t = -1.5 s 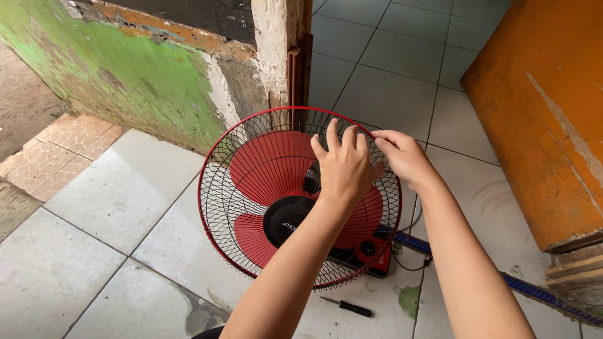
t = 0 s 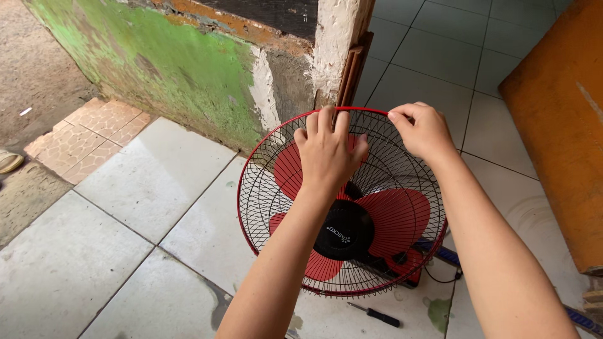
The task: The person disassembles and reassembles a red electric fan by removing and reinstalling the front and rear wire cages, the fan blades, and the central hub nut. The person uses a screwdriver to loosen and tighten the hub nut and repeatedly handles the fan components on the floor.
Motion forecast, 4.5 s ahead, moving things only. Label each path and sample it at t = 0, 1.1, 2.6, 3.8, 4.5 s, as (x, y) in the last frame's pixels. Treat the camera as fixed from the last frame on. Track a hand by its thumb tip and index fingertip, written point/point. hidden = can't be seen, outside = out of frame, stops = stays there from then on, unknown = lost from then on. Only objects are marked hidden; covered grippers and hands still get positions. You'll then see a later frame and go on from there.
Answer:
black wire front fan grille: (343, 215) (339, 211) (409, 254) outside outside
red plastic rim ring: (342, 201) (340, 201) (336, 221) stops
left hand: (362, 138)/(340, 116) (361, 138)/(345, 124) (377, 140)/(358, 110) outside/(600, 196) outside/(581, 325)
right hand: (391, 114)/(392, 116) (363, 109)/(364, 107) (480, 204)/(469, 210) outside outside

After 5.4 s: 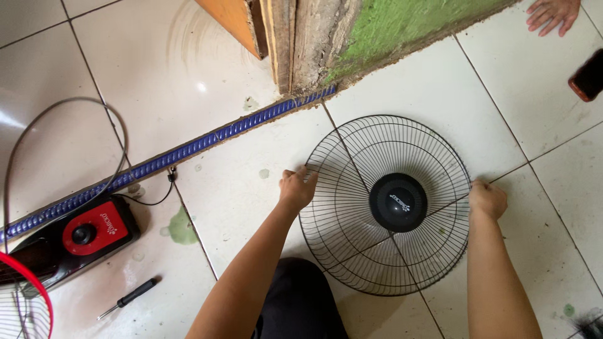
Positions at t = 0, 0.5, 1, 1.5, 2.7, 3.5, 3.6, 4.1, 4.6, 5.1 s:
black wire front fan grille: (390, 203) (404, 213) (365, 218) stops
red plastic rim ring: (14, 301) (14, 301) (14, 301) (14, 301) outside outside outside outside outside (189, 193)
left hand: (316, 175)/(303, 168) (316, 191)/(302, 177) (210, 242)/(194, 212) outside outside outside outside outside outside outside
right hand: (477, 181)/(476, 187) (453, 171)/(476, 165) (269, 188)/(274, 169) outside outside outside outside outside outside (269, 140)/(273, 123)

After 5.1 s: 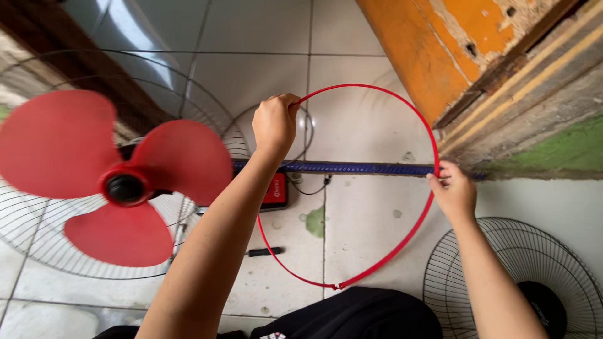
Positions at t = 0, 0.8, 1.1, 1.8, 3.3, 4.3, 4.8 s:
red plastic rim ring: (348, 186) (368, 199) (367, 203) (380, 208) stops
black hub nut: (123, 188) (123, 188) (123, 188) (123, 188) (116, 201) (133, 194) (130, 195)
left hand: (295, 102)/(296, 100) (324, 131)/(323, 124) (321, 138)/(321, 122) (288, 165)/(290, 139) (154, 211)/(111, 185) stops
right hand: (429, 175)/(438, 164) (441, 198)/(447, 194) (440, 203)/(454, 196) (330, 169)/(335, 150) (123, 212)/(115, 191) (135, 207)/(134, 187) (135, 210)/(119, 186)

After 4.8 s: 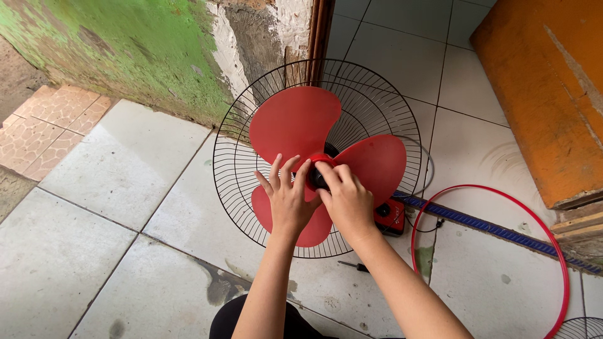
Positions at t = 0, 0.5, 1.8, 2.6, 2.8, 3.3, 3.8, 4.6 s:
black hub nut: (319, 176) (321, 178) (493, 249) (476, 268) (476, 268) (482, 271) (475, 235) (338, 185)
left hand: (317, 196)/(309, 162) (320, 200)/(309, 164) (477, 267)/(487, 238) (467, 267)/(454, 269) (459, 266)/(452, 268) (459, 282)/(461, 270) (458, 259)/(457, 224) (335, 201)/(321, 177)
right hand: (320, 190)/(321, 165) (317, 189)/(333, 178) (496, 255)/(505, 244) (491, 276)/(493, 276) (500, 287)/(498, 276) (481, 275)/(491, 268) (475, 244)/(487, 231) (337, 197)/(345, 178)

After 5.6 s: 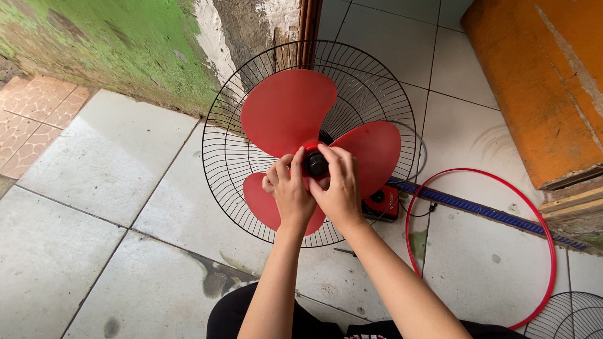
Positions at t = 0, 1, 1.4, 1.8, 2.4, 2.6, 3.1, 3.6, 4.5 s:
left hand: (321, 178)/(301, 151) (319, 178)/(301, 150) (324, 176)/(302, 150) (325, 179)/(301, 151) (319, 179)/(302, 151) (322, 180)/(303, 152) (323, 182)/(303, 152) (376, 178)/(367, 149) (470, 183)/(475, 162)
right hand: (313, 178)/(323, 146) (315, 175)/(321, 145) (325, 176)/(318, 147) (318, 175)/(330, 144) (319, 175)/(333, 143) (332, 175)/(323, 145) (325, 175)/(322, 146) (383, 170)/(394, 148) (508, 194)/(519, 181)

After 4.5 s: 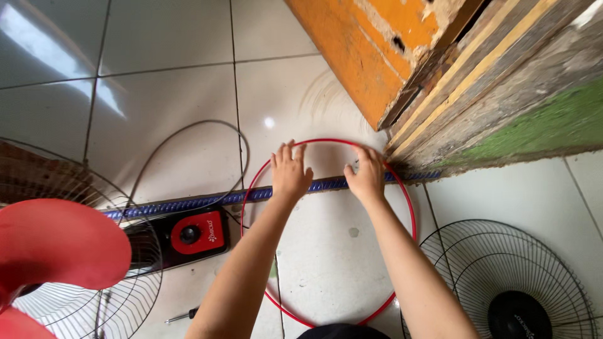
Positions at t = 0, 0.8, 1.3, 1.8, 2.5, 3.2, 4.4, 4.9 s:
red plastic rim ring: (329, 235) (328, 228) (277, 283) outside outside outside outside outside
left hand: (307, 169)/(301, 142) (262, 159)/(270, 138) (175, 186)/(178, 154) outside outside outside outside outside
right hand: (348, 164)/(354, 145) (382, 146)/(382, 138) (367, 145)/(365, 136) (92, 163)/(78, 154) outside outside (70, 176)/(50, 157) (132, 195)/(121, 173)

